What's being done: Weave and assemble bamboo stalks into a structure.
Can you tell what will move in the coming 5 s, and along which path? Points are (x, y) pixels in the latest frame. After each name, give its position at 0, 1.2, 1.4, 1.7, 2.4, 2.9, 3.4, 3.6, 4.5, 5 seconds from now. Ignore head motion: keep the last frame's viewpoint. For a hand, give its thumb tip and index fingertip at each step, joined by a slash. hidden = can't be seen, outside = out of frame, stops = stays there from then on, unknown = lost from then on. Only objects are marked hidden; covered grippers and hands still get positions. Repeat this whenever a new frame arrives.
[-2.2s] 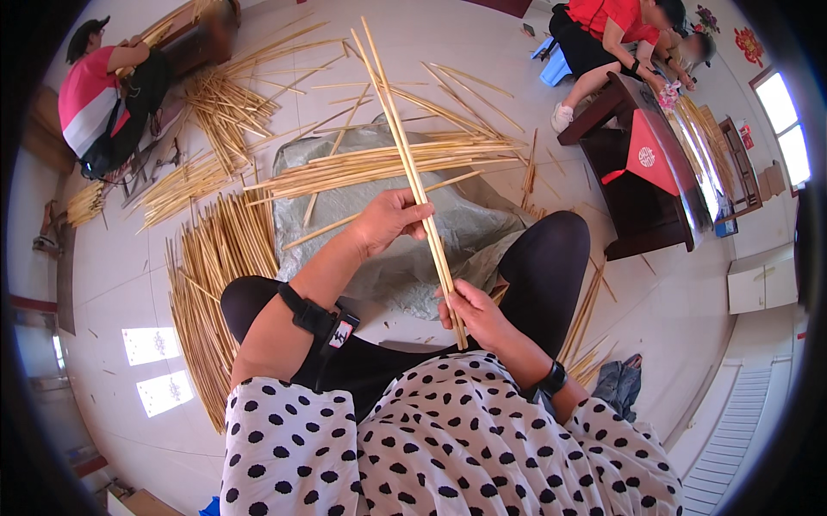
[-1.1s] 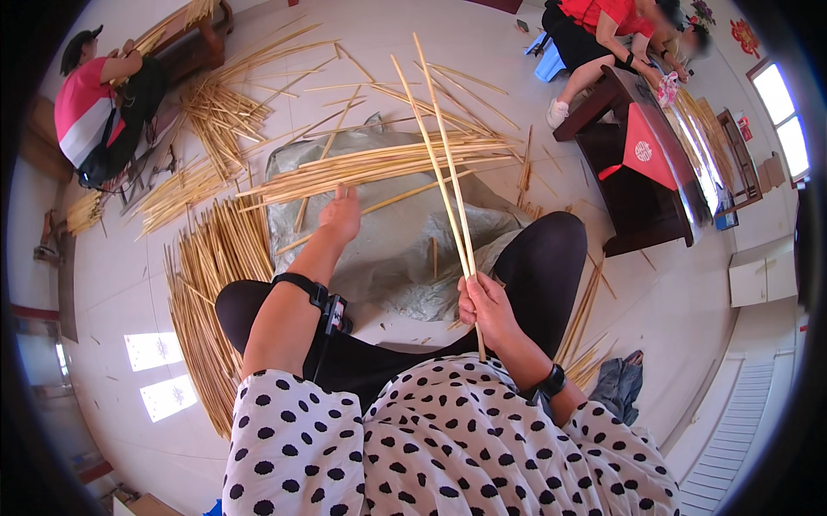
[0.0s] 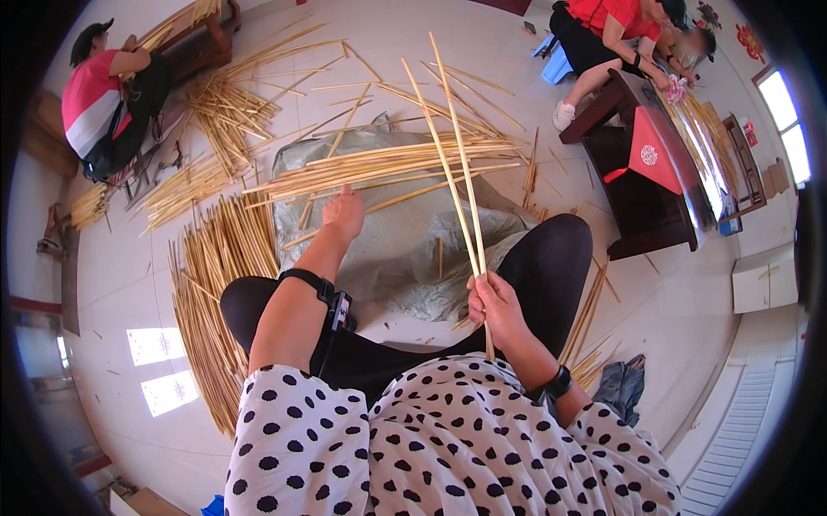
small bunch of bamboo stalks: (461, 200) (521, 217) (486, 206) (446, 215) (439, 204) (480, 200) (481, 199) (480, 198) (484, 199) (504, 198)
single bamboo stalk: hidden (439, 174) (432, 181) (440, 208) hidden hidden hidden hidden hidden hidden
left hand: (353, 204)/(351, 199) (412, 232)/(412, 235) (447, 256)/(447, 256) (450, 252)/(449, 254) (450, 239)/(455, 247) (349, 198)/(348, 190) (349, 198)/(349, 193) (350, 197)/(349, 192) (345, 196)/(344, 195) (366, 190)/(365, 184)
right hand: (478, 274)/(471, 286) (497, 268)/(486, 271) (478, 272)/(469, 277) (460, 278)/(449, 283) (455, 282)/(446, 288) (479, 274)/(468, 281) (483, 272)/(470, 280) (481, 272)/(470, 279) (484, 272)/(473, 279) (492, 270)/(481, 273)

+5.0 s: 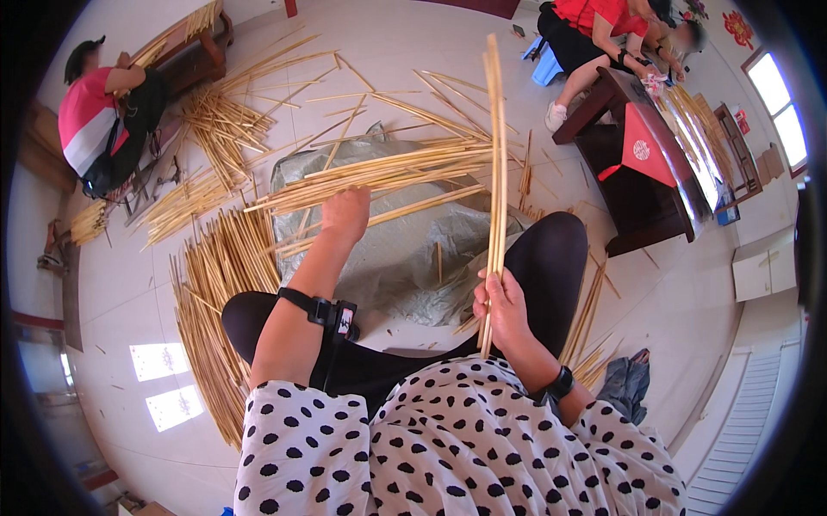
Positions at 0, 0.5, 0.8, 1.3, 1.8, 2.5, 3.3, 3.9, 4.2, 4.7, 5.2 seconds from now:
small bunch of bamboo stalks: (499, 200) (474, 197) (457, 203) (445, 209) (441, 210) (437, 210) (434, 217) (438, 224) (431, 217) (437, 197) (441, 203)
single bamboo stalk: (375, 183) (420, 209) (416, 197) (439, 209) (437, 210) (433, 210) hidden hidden hidden hidden hidden
left hand: (363, 199)/(362, 193) (427, 219)/(429, 224) (421, 206)/(422, 215) (447, 252)/(447, 257) (445, 253)/(444, 256) (440, 248)/(440, 251) (437, 252)/(434, 252) (440, 252)/(437, 254) (440, 246)/(443, 248) (436, 239)/(444, 239) (437, 240)/(442, 238)
right hand: (490, 271)/(479, 274) (473, 279)/(466, 285) (460, 283)/(455, 289) (456, 287)/(447, 290) (455, 288)/(443, 286) (453, 291)/(446, 294) (449, 292)/(445, 301) (450, 293)/(443, 296) (447, 294)/(441, 299) (452, 288)/(443, 293) (456, 285)/(447, 292)

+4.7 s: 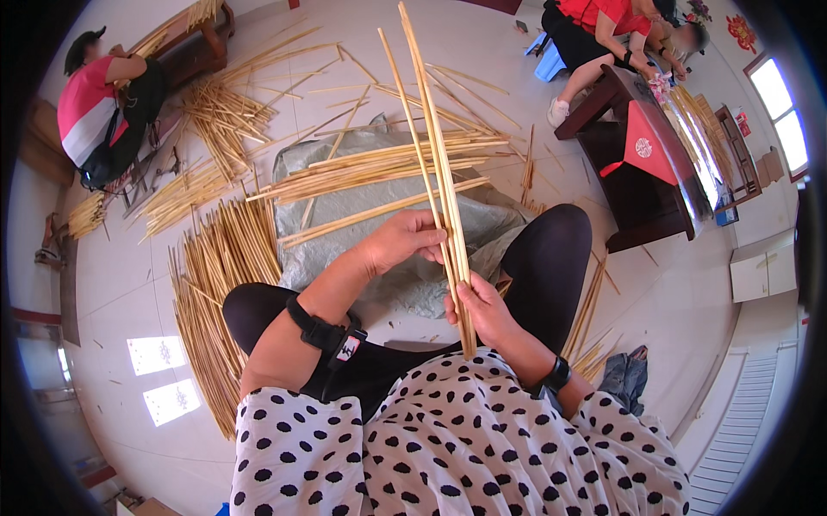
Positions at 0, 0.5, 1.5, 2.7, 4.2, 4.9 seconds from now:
small bunch of bamboo stalks: (446, 187) (449, 193) (432, 191) (418, 187) (391, 183) (391, 174)
left hand: (444, 229)/(452, 229) (446, 229)/(450, 228) (450, 250)/(461, 233) (452, 247)/(448, 240) (411, 189)/(412, 191) (421, 200)/(424, 203)

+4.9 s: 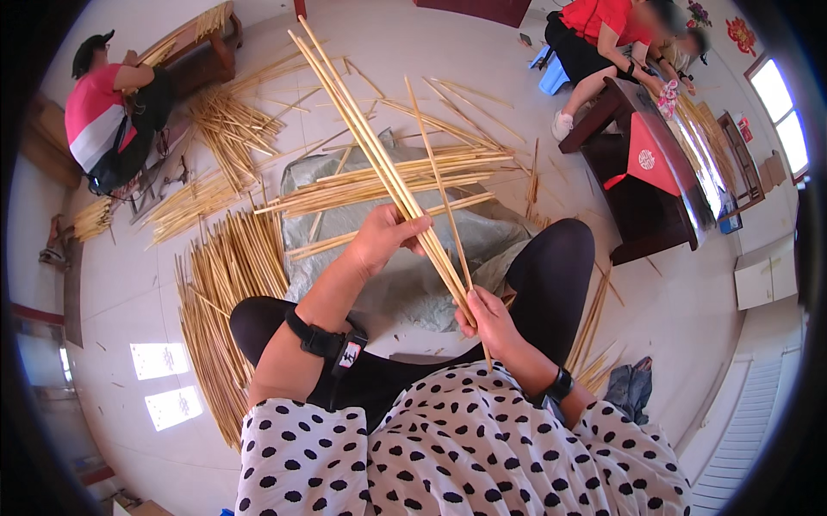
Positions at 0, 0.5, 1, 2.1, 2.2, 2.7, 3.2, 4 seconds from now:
small bunch of bamboo stalks: (398, 191) (401, 188) (363, 186) (343, 183) (339, 180) (380, 188) (401, 177) (508, 174)
single bamboo stalk: (451, 219) (445, 216) (618, 257) hidden hidden hidden hidden hidden
left hand: (427, 217)/(430, 219) (436, 228)/(437, 229) (373, 183)/(376, 182) (361, 188)/(360, 187) (355, 188)/(355, 187) (407, 205)/(407, 204) (450, 246)/(452, 247) (438, 249)/(440, 247)
right hand: (471, 289)/(456, 302) (467, 291)/(455, 303) (590, 298)/(579, 300) (501, 471)/(501, 470) (500, 471)/(499, 471) (593, 329)/(584, 331) (468, 306)/(466, 297) (506, 289)/(497, 296)

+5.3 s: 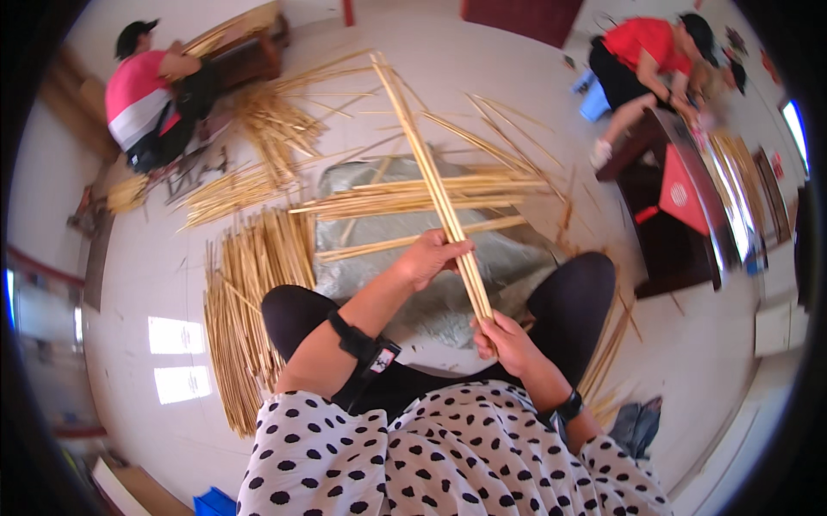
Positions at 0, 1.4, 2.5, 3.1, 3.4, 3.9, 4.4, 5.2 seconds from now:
small bunch of bamboo stalks: (439, 196) (484, 193) (605, 259) (602, 273) (588, 259) (595, 256) (606, 246) (607, 236)
left hand: (474, 245)/(475, 250) (492, 309)/(500, 320) (490, 331)/(498, 334) (472, 340)/(477, 333) (476, 345)/(482, 334) (484, 329)/(489, 331) (482, 336)/(487, 337) (482, 328)/(483, 333)
right hand: (488, 323)/(478, 330) (518, 294)/(506, 299) (563, 278)/(558, 277) (548, 281)/(544, 285) (540, 289)/(536, 290) (545, 287)/(541, 288) (535, 287)/(533, 287) (534, 288)/(532, 287)

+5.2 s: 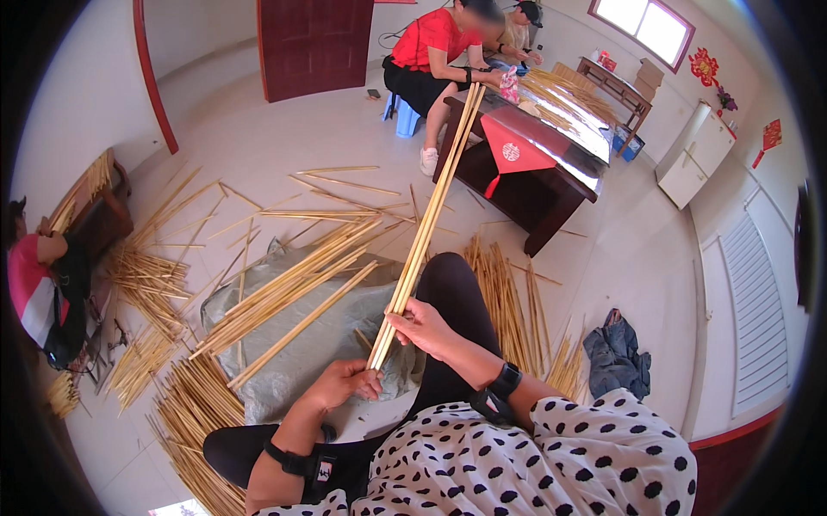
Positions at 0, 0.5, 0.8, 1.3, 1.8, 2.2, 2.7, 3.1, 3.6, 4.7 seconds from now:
small bunch of bamboo stalks: (426, 230) (303, 203) (173, 219) (99, 282) hidden hidden hidden hidden hidden hidden
pair of bamboo stalks: (302, 325) (302, 325) (302, 325) (302, 325) (302, 325) (302, 325) (302, 325) (302, 325) (292, 332) (272, 284)
left hand: (373, 371)/(379, 374) (324, 329)/(334, 331) (231, 325)/(242, 325) (144, 330)/(149, 332) (183, 355)/(188, 357) (155, 332)/(154, 334) (145, 297)/(149, 291) (223, 305)/(224, 294) (284, 341)/(279, 339) (284, 300)/(292, 296)
right hand: (389, 314)/(388, 314) (436, 278)/(431, 279) (413, 261)/(410, 265) (321, 259)/(319, 266) (317, 290)/(316, 294) (317, 297)/(316, 300) (310, 288)/(310, 291) (328, 260)/(327, 270) (297, 247)/(296, 255) (316, 225)/(312, 230)

